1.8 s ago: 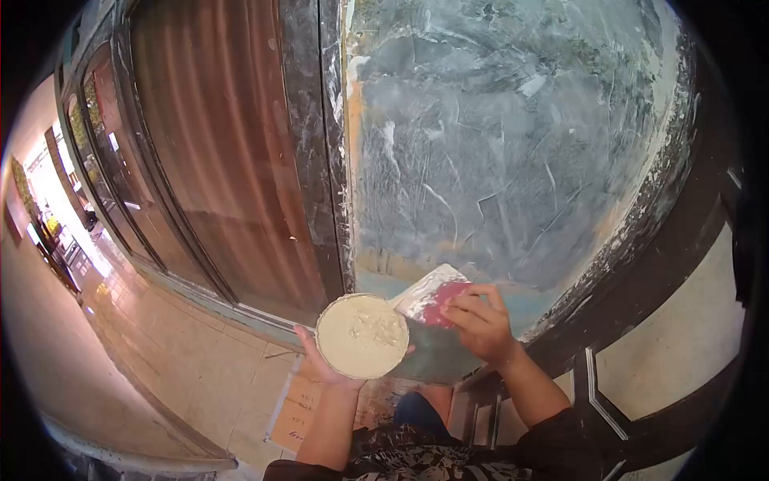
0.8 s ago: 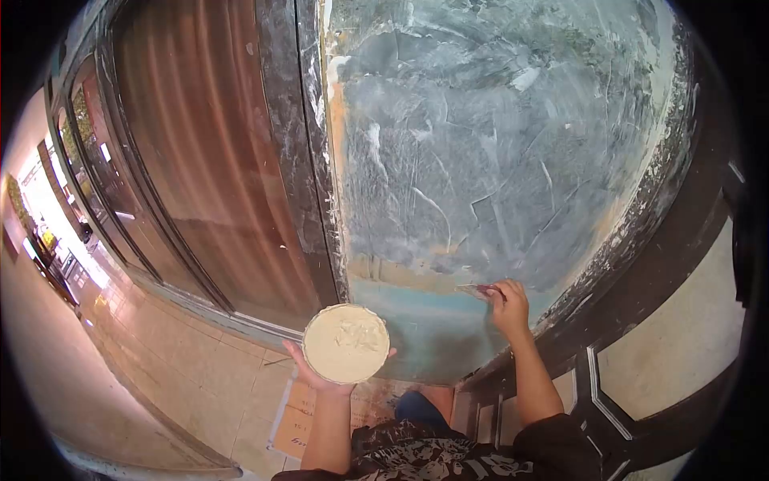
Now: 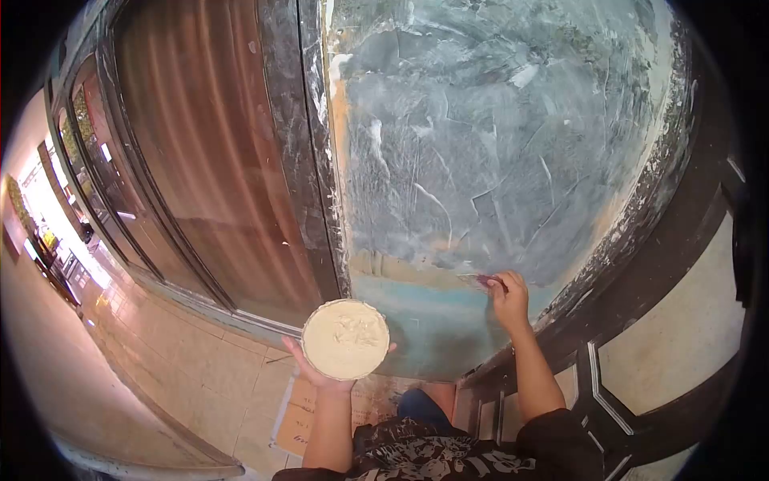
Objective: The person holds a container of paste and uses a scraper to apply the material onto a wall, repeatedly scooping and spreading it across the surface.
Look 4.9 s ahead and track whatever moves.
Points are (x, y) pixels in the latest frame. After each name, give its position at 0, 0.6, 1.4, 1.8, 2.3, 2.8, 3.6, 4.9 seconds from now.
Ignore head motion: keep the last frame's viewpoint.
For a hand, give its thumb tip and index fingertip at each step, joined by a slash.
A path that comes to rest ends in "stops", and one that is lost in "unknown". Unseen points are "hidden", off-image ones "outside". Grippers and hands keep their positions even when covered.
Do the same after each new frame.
round tub of cream paste: (346, 341) (344, 343) (354, 342) (355, 348) (367, 353) (376, 350) hidden hidden
red plastic scraper: (482, 280) (471, 293) (423, 322) (414, 330) (417, 333) (440, 337) (489, 293) (489, 286)
right hand: (491, 282)/(494, 278) (483, 291)/(485, 286) (446, 354)/(435, 348) (436, 364)/(422, 357) (438, 364)/(425, 356) (457, 361)/(447, 351) (503, 294)/(502, 290) (499, 291)/(500, 288)

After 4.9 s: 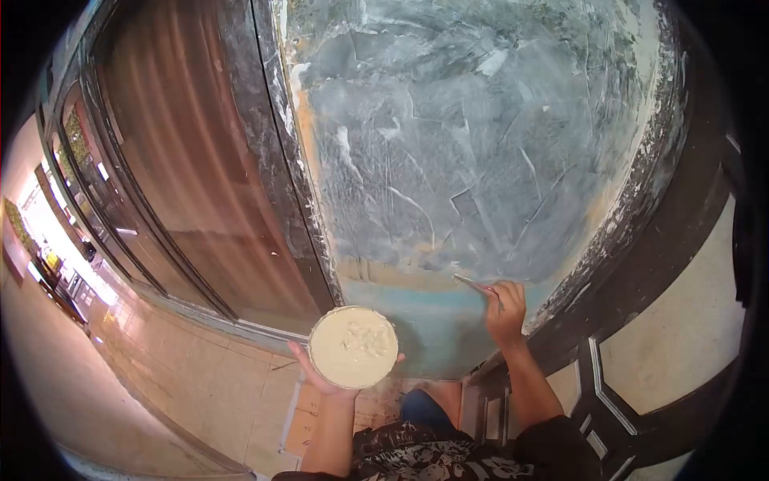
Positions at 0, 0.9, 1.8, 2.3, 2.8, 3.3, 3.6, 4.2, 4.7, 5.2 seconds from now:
round tub of cream paste: hidden (352, 350) (353, 354) (347, 353) (345, 351) (345, 348) (346, 350) (338, 361) (341, 361) (339, 350)
red plastic scraper: (478, 286) (483, 282) (477, 294) (476, 284) (479, 275) (475, 276) (474, 274) (477, 281) (457, 281) (412, 331)
right hand: (489, 291)/(490, 288) (494, 285)/(494, 281) (490, 291)/(491, 286) (485, 284)/(486, 280) (490, 277)/(491, 272) (489, 274)/(491, 271) (483, 274)/(483, 270) (488, 278)/(491, 275) (479, 281)/(479, 274) (436, 364)/(415, 357)

